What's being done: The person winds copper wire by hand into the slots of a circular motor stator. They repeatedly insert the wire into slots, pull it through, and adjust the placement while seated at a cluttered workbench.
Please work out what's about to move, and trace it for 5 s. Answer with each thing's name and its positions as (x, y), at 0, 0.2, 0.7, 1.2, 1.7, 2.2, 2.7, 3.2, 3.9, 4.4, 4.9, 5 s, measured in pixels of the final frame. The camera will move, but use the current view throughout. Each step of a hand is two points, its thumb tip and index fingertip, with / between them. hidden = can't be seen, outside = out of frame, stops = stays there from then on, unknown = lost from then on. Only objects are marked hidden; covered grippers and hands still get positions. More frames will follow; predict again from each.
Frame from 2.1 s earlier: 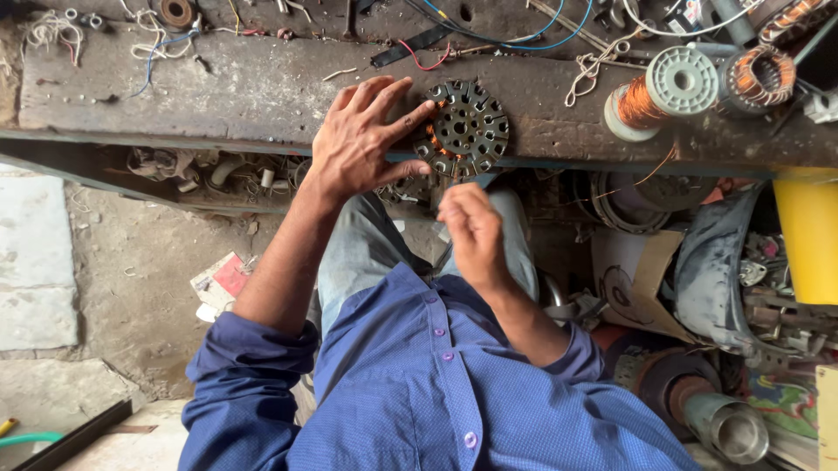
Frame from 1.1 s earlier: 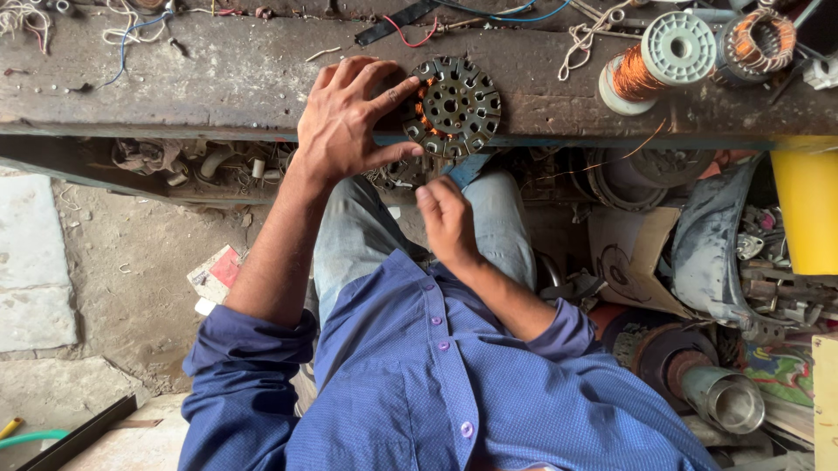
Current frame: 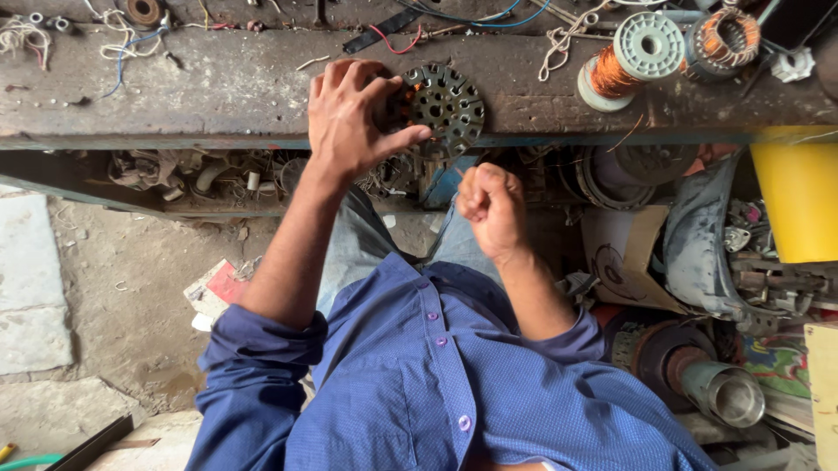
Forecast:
thin copper wire strand: (457, 169) (454, 165) (445, 165) (446, 163) (405, 181) (399, 180) (402, 189) (435, 183) (456, 185) (413, 201) (382, 199) (379, 203)
left hand: (431, 138)/(395, 81) (424, 133)/(395, 80) (420, 130)/(398, 82) (419, 130)/(398, 81) (419, 128)/(398, 79) (419, 128)/(397, 79) (420, 128)/(397, 81) (421, 128)/(397, 80) (421, 128)/(397, 80) stops
right hand: (480, 172)/(486, 202) (468, 180)/(467, 187) (456, 178)/(445, 178) (469, 173)/(451, 174) (409, 190)/(399, 185) (398, 187)/(391, 182) (402, 202)/(395, 196) (439, 199)/(431, 195) (473, 217)/(453, 215) (409, 227)/(400, 215) (376, 218)/(370, 210) (373, 222)/(368, 215)

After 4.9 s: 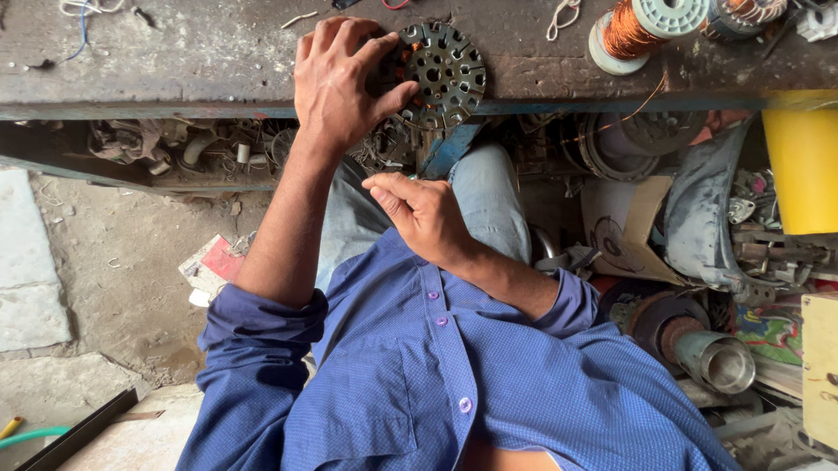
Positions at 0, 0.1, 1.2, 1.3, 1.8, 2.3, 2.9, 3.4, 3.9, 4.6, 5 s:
thin copper wire strand: (380, 170) (376, 175) (450, 176) (442, 182) (423, 176) (376, 205) (447, 193) (447, 244) (414, 201) (403, 199) (453, 188)
right hand: (373, 191)/(366, 182) (370, 195)/(365, 187) (460, 197)/(448, 195) (450, 204)/(439, 201) (412, 224)/(402, 212) (372, 227)/(366, 223) (453, 208)/(447, 209) (468, 270)/(456, 269) (389, 277)/(373, 274) (396, 213)/(393, 219) (468, 209)/(455, 206)

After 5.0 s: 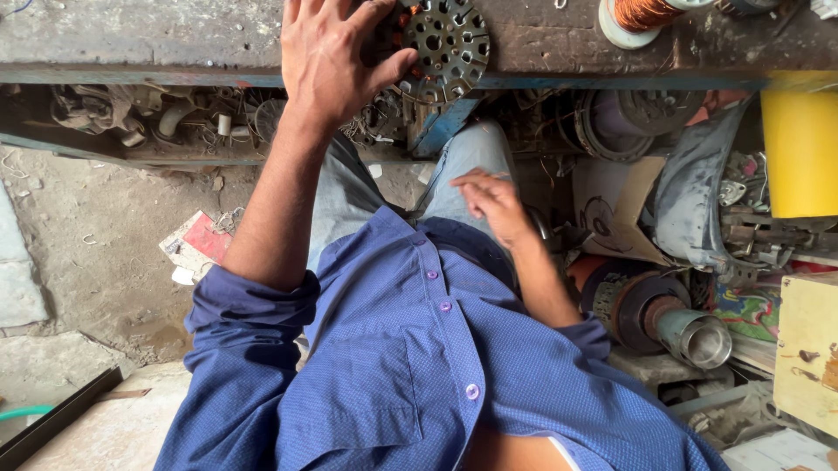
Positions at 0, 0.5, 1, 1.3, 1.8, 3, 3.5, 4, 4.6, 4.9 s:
thin copper wire strand: (452, 167) (478, 135) (410, 219) (397, 208) (411, 112) (443, 116) (400, 98) (409, 110) (432, 122) (452, 129)
left hand: (407, 57)/(385, 2) (408, 57)/(389, 2) (403, 63)/(388, 18) (428, 113)/(438, 93) (405, 130)/(406, 111) (441, 131)/(438, 123) (398, 120)/(390, 122) (380, 129)/(390, 129) (424, 151)/(425, 139) (457, 167)/(454, 160)
right hand: (466, 189)/(453, 186) (482, 228)/(467, 218) (400, 314)/(378, 308) (399, 292)/(383, 289) (408, 268)/(394, 266) (421, 237)/(405, 232) stops

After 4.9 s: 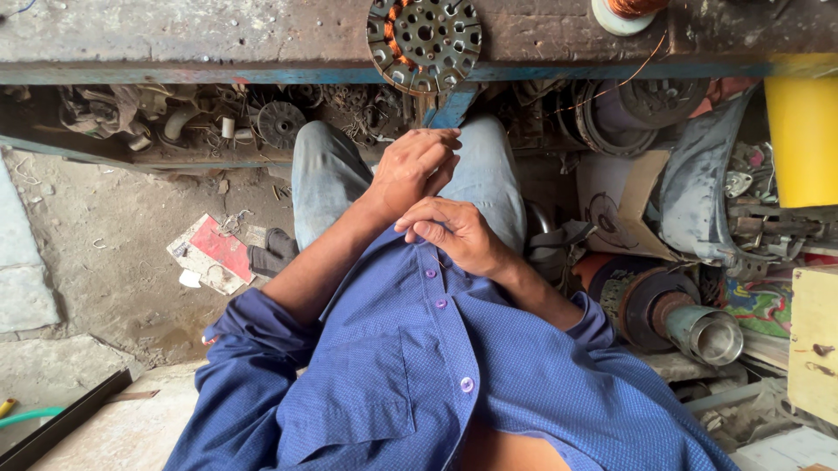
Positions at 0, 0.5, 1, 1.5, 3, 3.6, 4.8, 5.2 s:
thin copper wire strand: (448, 123) (455, 121) (388, 138) (384, 174) (442, 134) (430, 101) (420, 98) (415, 116)
left hand: (454, 161)/(451, 154) (473, 165)/(476, 155) (372, 137)/(371, 148) (375, 162)/(376, 168) (434, 180)/(435, 186) (396, 110)/(382, 64) (410, 97)/(414, 44) (407, 99)/(416, 43)
right hand: (415, 227)/(402, 227) (421, 238)/(404, 235) (416, 236)/(402, 233) (411, 233)/(397, 230) (453, 117)/(444, 111) (458, 118)/(441, 113) (428, 119)/(419, 109) (421, 133)/(412, 124)

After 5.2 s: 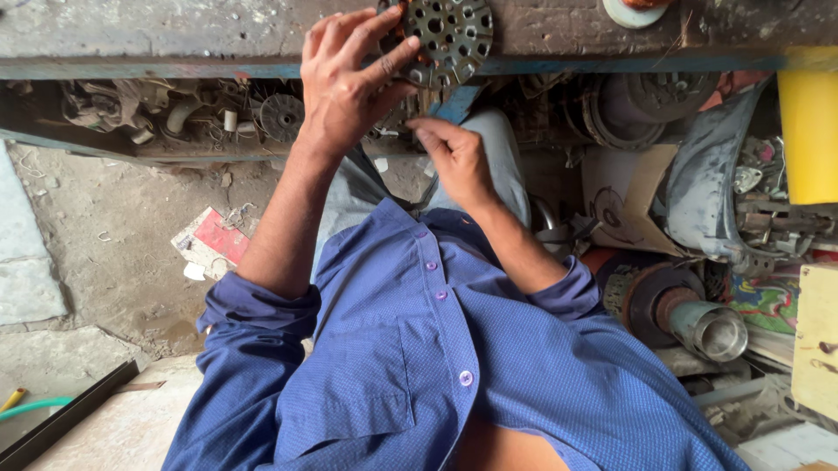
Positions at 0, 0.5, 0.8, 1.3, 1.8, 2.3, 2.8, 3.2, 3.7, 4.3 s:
thin copper wire strand: (416, 113) (451, 115) (463, 123) (470, 102) (409, 128) (414, 143) (486, 131) (512, 122) (494, 139) (394, 160)
right hand: (423, 130)/(414, 120) (463, 132)/(454, 125) (479, 138)/(467, 134) (500, 141)/(484, 139) (406, 162)/(399, 150) (417, 165)/(409, 156) (519, 162)/(511, 159) (541, 141)/(530, 144) (516, 161)/(506, 164) (400, 205)/(391, 196)

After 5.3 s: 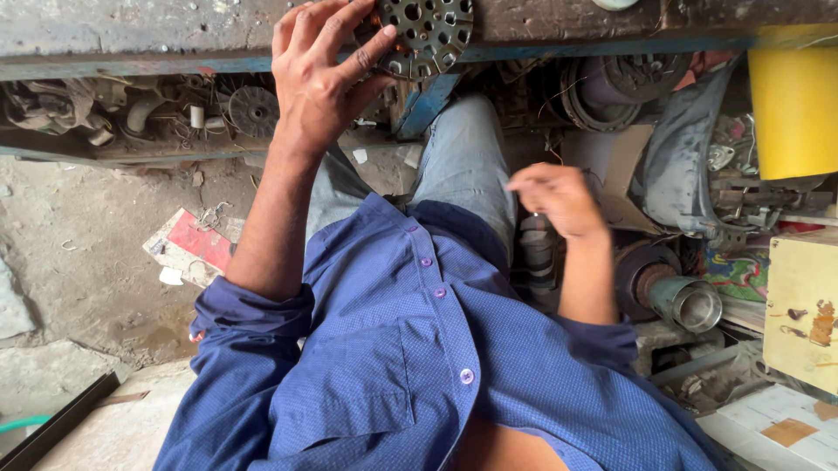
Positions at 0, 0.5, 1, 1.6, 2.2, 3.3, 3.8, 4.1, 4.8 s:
thin copper wire strand: (495, 162) (486, 152) (430, 202) (409, 157) (509, 125) (441, 92) (402, 104) (405, 107) (450, 111)
right hand: (521, 184)/(511, 188) (526, 178)/(506, 175) (472, 225)/(451, 219) (407, 175)/(404, 175) (509, 142)/(519, 121) (455, 99)/(449, 100) (412, 119)/(404, 111) (411, 125)/(407, 115) (462, 123)/(455, 119)

